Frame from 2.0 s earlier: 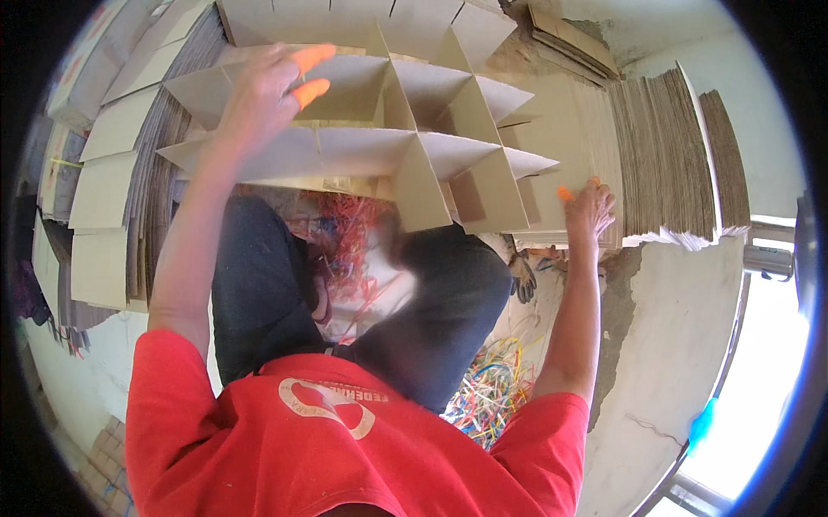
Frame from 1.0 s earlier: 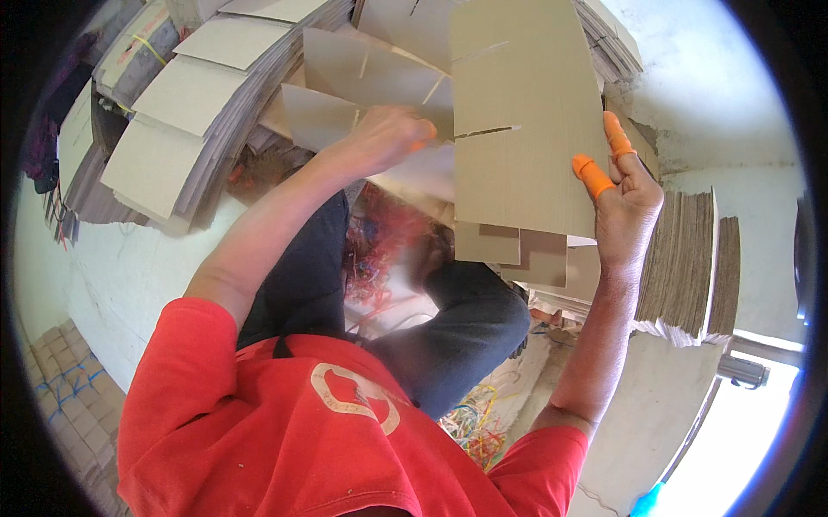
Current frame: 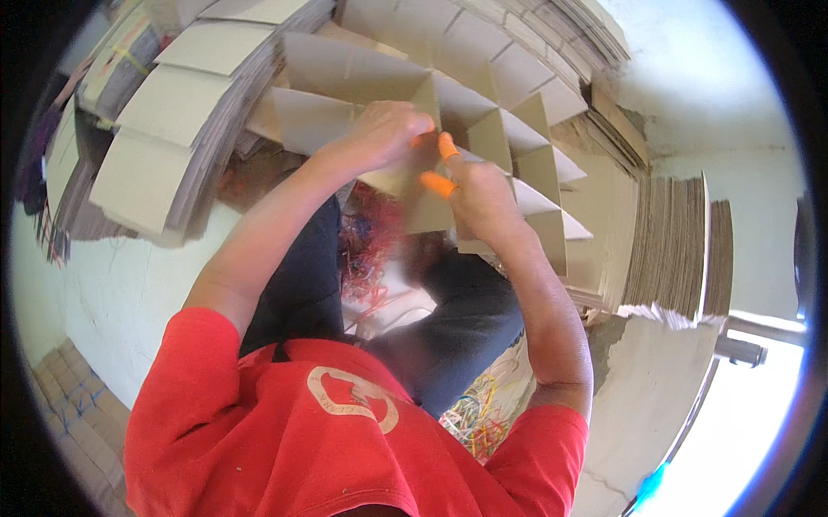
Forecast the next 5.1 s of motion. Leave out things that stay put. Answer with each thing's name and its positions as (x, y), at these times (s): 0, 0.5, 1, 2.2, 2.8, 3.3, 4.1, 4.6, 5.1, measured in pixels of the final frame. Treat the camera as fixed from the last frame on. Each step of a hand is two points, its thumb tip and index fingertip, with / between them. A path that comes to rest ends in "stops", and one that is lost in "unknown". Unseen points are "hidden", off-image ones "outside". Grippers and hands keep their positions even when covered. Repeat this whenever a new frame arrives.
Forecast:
cardboard divider grid: (420, 136) (437, 148) (431, 144) (354, 124) (383, 137) (401, 121) (411, 118) (431, 124) outside
short slotted cardboard piece: (433, 155) (424, 170) (424, 170) (424, 170) (424, 170) (424, 170) (440, 136) hidden hidden
short slotted cardboard piece: (598, 220) (589, 218) (641, 210) (388, 56) (349, 88) (331, 85) (363, 108) hidden hidden
short slotted cardboard piece: hidden hidden hidden hidden (597, 212) (597, 212) (597, 212) (597, 212) (578, 206)
left hand: (413, 137)/(421, 131) (391, 141)/(409, 112) (343, 112)/(354, 74) (350, 107)/(352, 100) (351, 104)/(352, 96) (351, 107)/(354, 100) (368, 131)/(403, 69) (425, 68)/(437, 66) (318, 13)/outside
right hand: (448, 179)/(451, 155) (595, 257)/(604, 258) (653, 245)/(652, 251) (464, 73)/(493, 25) (395, 102)/(410, 61) (377, 99)/(383, 92) (538, 116)/(560, 95) (497, 170)/(508, 167) (579, 243)/(620, 240)

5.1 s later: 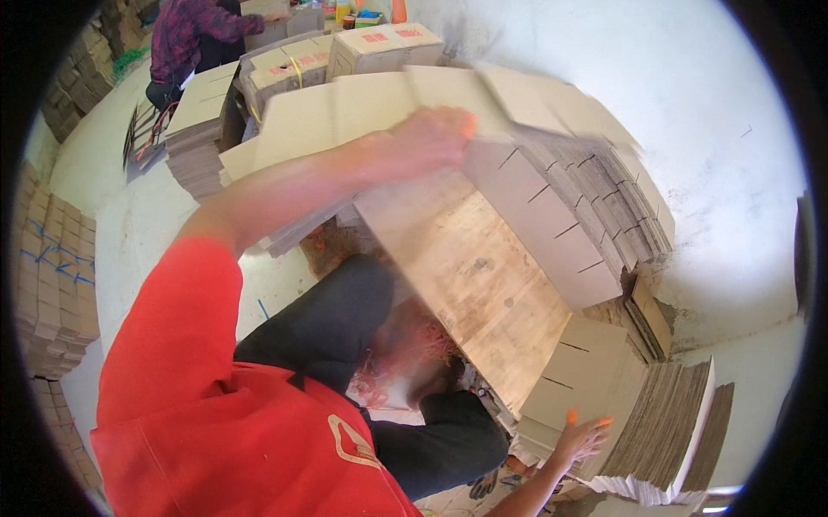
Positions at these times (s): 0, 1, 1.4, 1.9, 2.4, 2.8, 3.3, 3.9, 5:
cardboard divider grid: (433, 116) (359, 122) stops
short slotted cardboard piece: (585, 381) (668, 295) (662, 314) (650, 304) (645, 304) (643, 306) (637, 299) (635, 303) (605, 293)
long slotted cardboard strip: (543, 220) (543, 220) (543, 220) (540, 216) (538, 216) (540, 214) (536, 217) (533, 238) (524, 266)
left hand: (451, 150)/(467, 126) (531, 204)/(541, 190) (579, 235)/(595, 222) (578, 233)/(591, 233) (575, 243)/(577, 243) (589, 258)/(584, 256) (581, 261)/(588, 260) (578, 270)/(579, 275) (570, 298)/(571, 297)
right hand: (575, 413)/(613, 416) (637, 352)/(658, 361) (639, 358)/(663, 367) (620, 353)/(650, 356) (614, 353)/(647, 356) (619, 363)/(646, 361) (624, 358)/(645, 356) (613, 357)/(643, 353) (580, 352)/(615, 327)

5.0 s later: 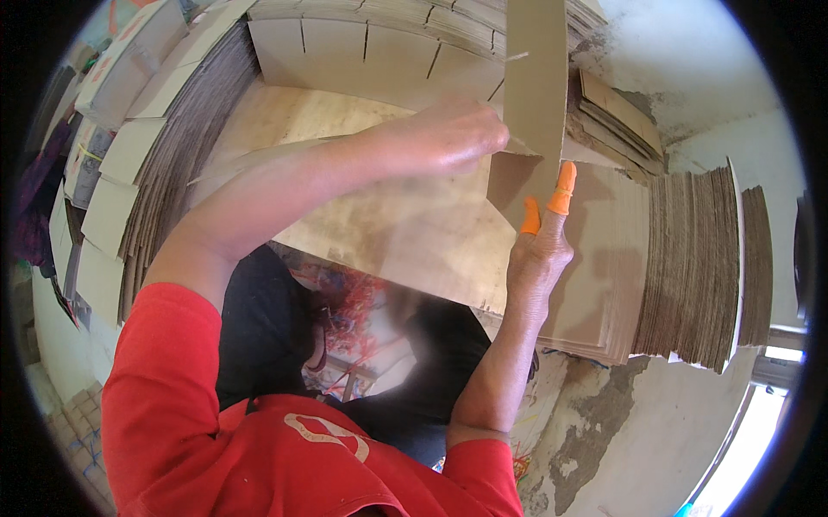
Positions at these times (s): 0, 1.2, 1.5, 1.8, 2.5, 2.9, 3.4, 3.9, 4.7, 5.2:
short slotted cardboard piece: (533, 116) (539, 90) (546, 106) (559, 137) (551, 209) (525, 248) (410, 380) stops
long slotted cardboard strip: (375, 149) (425, 209) (424, 220) (422, 241) (411, 245) (396, 268) (381, 254) (371, 213) (309, 200) (312, 199)
long slotted cardboard strip: (388, 65) (395, 68) (390, 73) (390, 84) (396, 93) (414, 117) (337, 125) stops
short slotted cardboard piece: (569, 258) (569, 258) (569, 258) (569, 258) (569, 258) (569, 258) (569, 258) (594, 240) (529, 207) (489, 183)
left hand: (477, 150)/(477, 148) (464, 65)/(476, 63) (464, 72)/(480, 72) (468, 81)/(480, 81) (482, 101)/(494, 99) (486, 130)/(496, 124) (358, 212)/(383, 156) (313, 179)/(335, 164) (384, 198)/(389, 185) (390, 199)/(391, 190)
right hand: (537, 218)/(572, 167) (531, 239)/(584, 222) (533, 252)/(586, 238) (532, 268)/(585, 254) (524, 292)/(568, 260) (513, 295)/(550, 254) (559, 278)/(574, 267) (616, 287)/(624, 288) (612, 260)/(656, 197) (564, 214)/(599, 150)

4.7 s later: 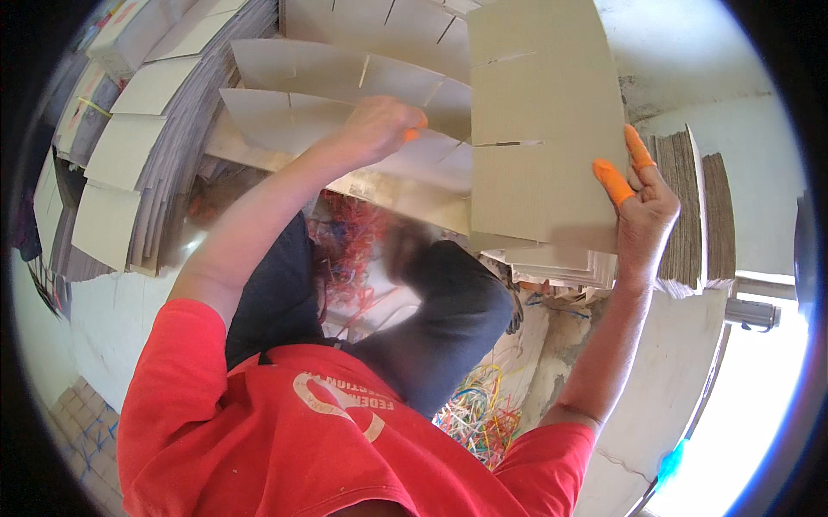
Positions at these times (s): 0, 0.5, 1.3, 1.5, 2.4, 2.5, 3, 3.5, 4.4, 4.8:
long slotted cardboard strip: (343, 136) (343, 136) (343, 137) (350, 137) (375, 148) (367, 150) (333, 145) (335, 147) (362, 141) (376, 151)
short slotted cardboard piece: (543, 129) (511, 113) (469, 126) (451, 153) (455, 160) stops
short slotted cardboard piece: (556, 258) (556, 258) (556, 258) (556, 258) (646, 156) (620, 120) (427, 71) (404, 81) (383, 141) (383, 141)
left hand: (413, 135)/(417, 125) (416, 137)/(418, 129) (418, 131)/(425, 129) (423, 135)/(422, 127) (338, 123)/(349, 102) (338, 123)/(343, 110) (350, 122)/(353, 115) (351, 119)/(355, 113) (350, 122)/(354, 109) (338, 125)/(347, 102)
right hand: (601, 167)/(626, 129) (565, 137)/(586, 99) (497, 121)/(501, 96) (459, 157)/(469, 142) (656, 206)/(679, 196) (655, 183)/(688, 163) (504, 118)/(537, 68) (468, 112)/(487, 58) (500, 176)/(515, 157) (580, 232)/(598, 233)

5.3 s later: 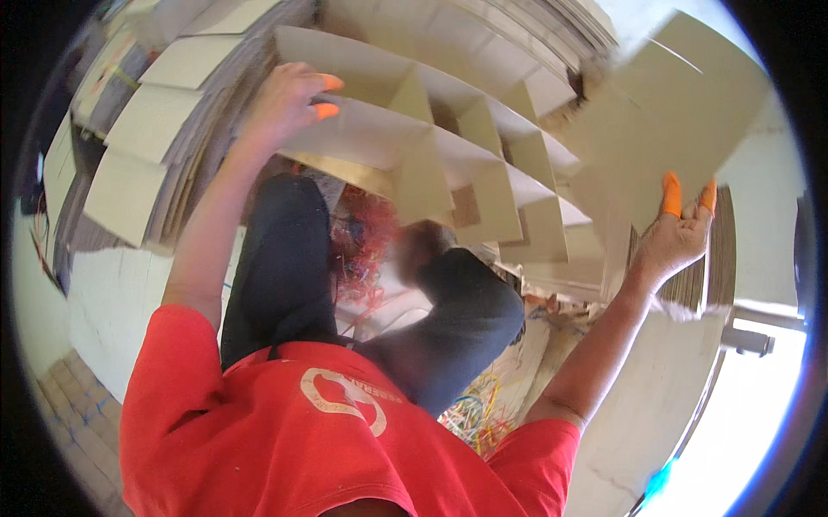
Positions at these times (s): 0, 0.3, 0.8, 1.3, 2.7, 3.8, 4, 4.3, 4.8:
short slotted cardboard piece: (537, 200) (537, 200) (537, 200) (537, 200) (590, 165) hidden hidden hidden hidden
long slotted cardboard strip: (395, 145) (368, 143) (351, 135) (343, 145) (404, 24) (208, 50) stops
long slotted cardboard strip: (408, 84) (408, 84) (408, 84) (408, 84) outside hidden hidden hidden hidden
short slotted cardboard piece: (489, 174) (489, 174) (489, 174) (489, 174) (549, 98) hidden hidden hidden hidden
short slotted cardboard piece: (417, 149) (417, 149) (417, 149) (417, 149) (488, 34) hidden hidden hidden hidden
short slotted cardboard piece: (660, 129) (426, 59) (375, 49) (353, 78) hidden hidden hidden hidden hidden
short slotted cardboard piece: hidden hidden hidden (574, 197) hidden (591, 206) (587, 200) (608, 197) (622, 127)
left hand: (330, 108)/(336, 85) (335, 107)/(339, 95) (344, 103)/(345, 96) (347, 103)/(349, 95) (271, 11)/outside (302, 98)/(309, 66) (396, 153)/(403, 129) (418, 143)/(425, 123) (495, 55)/(510, 37)
right hand: (662, 179)/(693, 174) (495, 85)/(527, 32) (440, 64)/(464, 19) (391, 91)/(394, 64) (576, 211)/(616, 199) (596, 255)/(621, 246) (599, 251)/(615, 252) (617, 251)/(624, 261) (616, 195)/(635, 194)

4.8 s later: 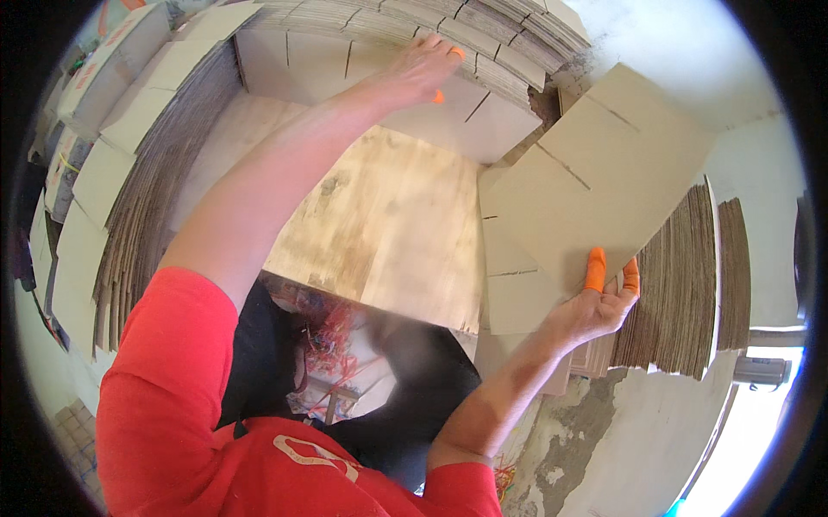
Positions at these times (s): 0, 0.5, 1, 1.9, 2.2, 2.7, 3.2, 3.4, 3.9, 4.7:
short slotted cardboard piece: (598, 181) (588, 131) (591, 137) (535, 145) (513, 166) (527, 173) (545, 157) (545, 153) (532, 165) (459, 258)
long slotted cardboard strip: (382, 80) (382, 82) (385, 78) (378, 121) (368, 162) (380, 198) (402, 219) (403, 219) (393, 231) (357, 290)
long slotted cardboard strip: hidden hidden hidden (386, 81) (386, 81) (386, 81) (379, 75) (382, 76) (373, 88) (352, 172)
left hand: (436, 89)/(452, 63) (446, 85)/(458, 74) (454, 83)/(464, 77) (456, 142)/(456, 143) (464, 181)/(464, 180) (462, 181)/(466, 148) (444, 79)/(463, 66) (449, 79)/(461, 76) (443, 95)/(451, 95) (422, 178)/(431, 163)
right hand: (598, 260)/(626, 253) (604, 249)/(629, 226) (605, 249)/(627, 229) (536, 229)/(572, 203) (512, 246)/(543, 213) (507, 245)/(546, 211) (517, 247)/(567, 223) (517, 248)/(567, 222) (510, 248)/(558, 220) (475, 288)/(486, 238)

